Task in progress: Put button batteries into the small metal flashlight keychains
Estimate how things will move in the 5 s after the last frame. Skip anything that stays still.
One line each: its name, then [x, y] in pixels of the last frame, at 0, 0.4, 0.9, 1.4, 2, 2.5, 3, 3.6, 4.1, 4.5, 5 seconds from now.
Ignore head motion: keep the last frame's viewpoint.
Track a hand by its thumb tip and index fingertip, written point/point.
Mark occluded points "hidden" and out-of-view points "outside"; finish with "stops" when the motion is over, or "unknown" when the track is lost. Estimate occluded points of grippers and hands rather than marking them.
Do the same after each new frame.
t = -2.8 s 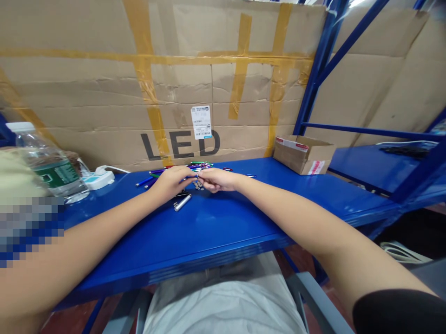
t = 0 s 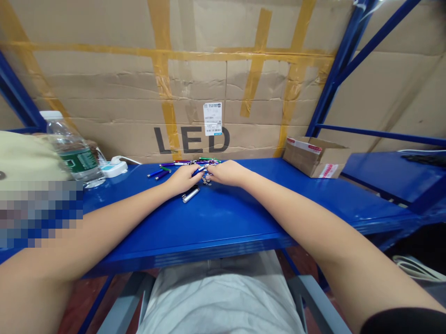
green metal flashlight keychain: hidden hidden hidden hidden hidden hidden [177, 181] [201, 167] stops
left hand: [203, 173]/[199, 177] [203, 173]/[200, 176] [204, 177]/[203, 177] [202, 174]/[198, 176] [200, 168]/[198, 167] [201, 155]/[201, 152] [171, 183]/[173, 183] [200, 174]/[201, 170] stops
right hand: [208, 178]/[211, 174] [210, 175]/[213, 174] [210, 171]/[212, 175] [210, 168]/[212, 176] [212, 169]/[213, 174] [216, 156]/[216, 155] [226, 175]/[226, 176] [222, 178]/[221, 180] [210, 165]/[210, 166] [210, 166]/[209, 166] [209, 169]/[207, 166]

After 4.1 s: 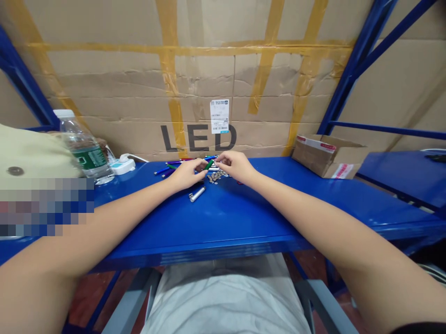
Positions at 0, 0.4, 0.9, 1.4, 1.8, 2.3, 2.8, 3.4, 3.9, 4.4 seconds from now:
right hand: [216, 163]/[216, 164] [217, 164]/[216, 164] [216, 167]/[214, 164] [233, 177]/[232, 177] [229, 178]/[229, 179] [216, 165]/[215, 163] [229, 166]/[227, 165] [234, 179]/[232, 180] [216, 167]/[215, 166] [217, 168]/[214, 166]

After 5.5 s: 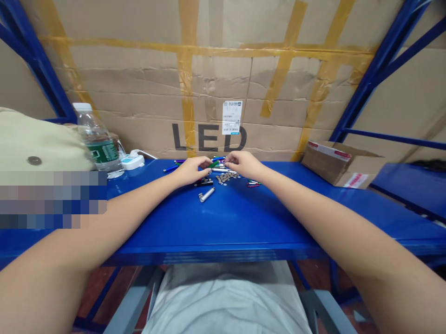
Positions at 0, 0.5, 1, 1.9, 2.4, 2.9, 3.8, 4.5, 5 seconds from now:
green metal flashlight keychain: [214, 164] [220, 171] [222, 170] [220, 166] [221, 166] [222, 164] [223, 165] [224, 167] [218, 165]
left hand: [209, 170]/[213, 166] [215, 175]/[220, 171] [217, 173]/[221, 170] [216, 168]/[218, 165] [217, 168]/[219, 167] [221, 169]/[221, 167] [224, 164]/[227, 162] [223, 171]/[225, 172] [223, 165]/[224, 163]
right hand: [227, 165]/[225, 165] [231, 168]/[230, 167] [232, 169]/[230, 171] [227, 163]/[231, 171] [226, 163]/[231, 172] [227, 165]/[232, 168] [225, 166]/[232, 170] [223, 169]/[231, 173] [228, 158]/[228, 166]

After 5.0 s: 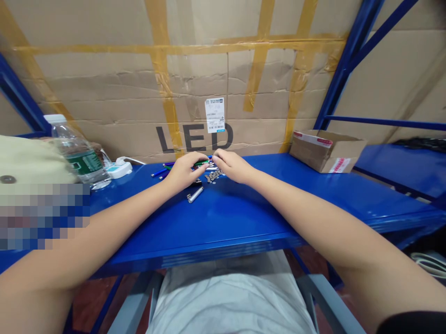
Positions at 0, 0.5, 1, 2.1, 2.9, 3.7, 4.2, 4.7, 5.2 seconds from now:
left hand: [208, 165]/[210, 162] [208, 169]/[207, 168] [206, 168]/[206, 165] [202, 166]/[203, 166] [205, 174]/[205, 171] [207, 175]/[211, 174] [207, 174]/[211, 173] [205, 171]/[208, 168] [207, 173]/[209, 169]
right hand: [212, 157]/[214, 165] [217, 166]/[217, 171] [209, 162]/[213, 172] [218, 183]/[216, 184] [218, 173]/[215, 174] [214, 169]/[211, 170] [213, 170]/[213, 172] [209, 170]/[216, 174] [212, 171]/[212, 177]

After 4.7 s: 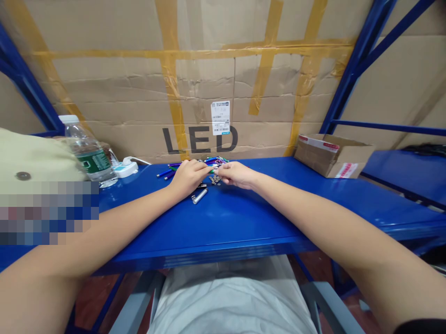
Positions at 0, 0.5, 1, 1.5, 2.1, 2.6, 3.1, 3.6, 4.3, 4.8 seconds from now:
green metal flashlight keychain: [211, 172] [212, 171] [212, 169] [213, 169] [212, 167] [212, 170] [216, 169] [212, 170] [200, 165] [196, 162]
left hand: [210, 173]/[213, 170] [212, 174]/[214, 171] [213, 172]/[214, 168] [216, 171]/[220, 168] [210, 169]/[214, 169] [216, 172]/[218, 169] [215, 169]/[215, 167] [214, 172]/[216, 167] [204, 165]/[204, 164] [199, 164]/[201, 162]
right hand: [214, 172]/[221, 176] [216, 173]/[217, 178] [214, 163]/[221, 174] [216, 163]/[221, 167] [214, 168]/[219, 174] [216, 156]/[219, 167] [217, 162]/[219, 170] [218, 168]/[220, 169] [223, 188]/[220, 190] [206, 182]/[203, 188]

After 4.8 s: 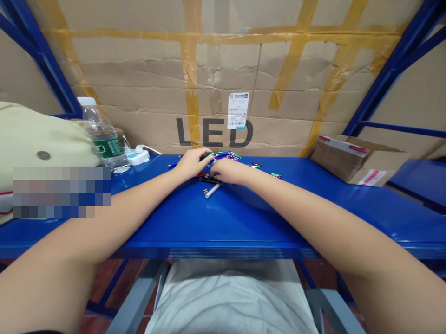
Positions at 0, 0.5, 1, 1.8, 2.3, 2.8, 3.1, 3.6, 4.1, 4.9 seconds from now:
green metal flashlight keychain: [210, 156] [216, 163] [219, 160] [223, 165] [225, 165] [220, 161] [222, 159] [223, 161] [221, 161] [266, 171]
left hand: [213, 158]/[214, 156] [219, 164]/[221, 163] [221, 163]/[225, 160] [224, 168]/[228, 165] [224, 169]/[228, 164] [223, 162]/[224, 159] [225, 162]/[226, 159] [222, 161]/[224, 159] [224, 164]/[224, 160] [223, 169]/[223, 165]
right hand: [218, 177]/[214, 183] [235, 160]/[230, 160] [226, 159]/[225, 159] [233, 166]/[232, 170] [227, 169]/[231, 171] [223, 159]/[228, 165] [225, 154]/[230, 165] [224, 156]/[228, 166] [228, 162]/[230, 170] [265, 179]/[263, 177]

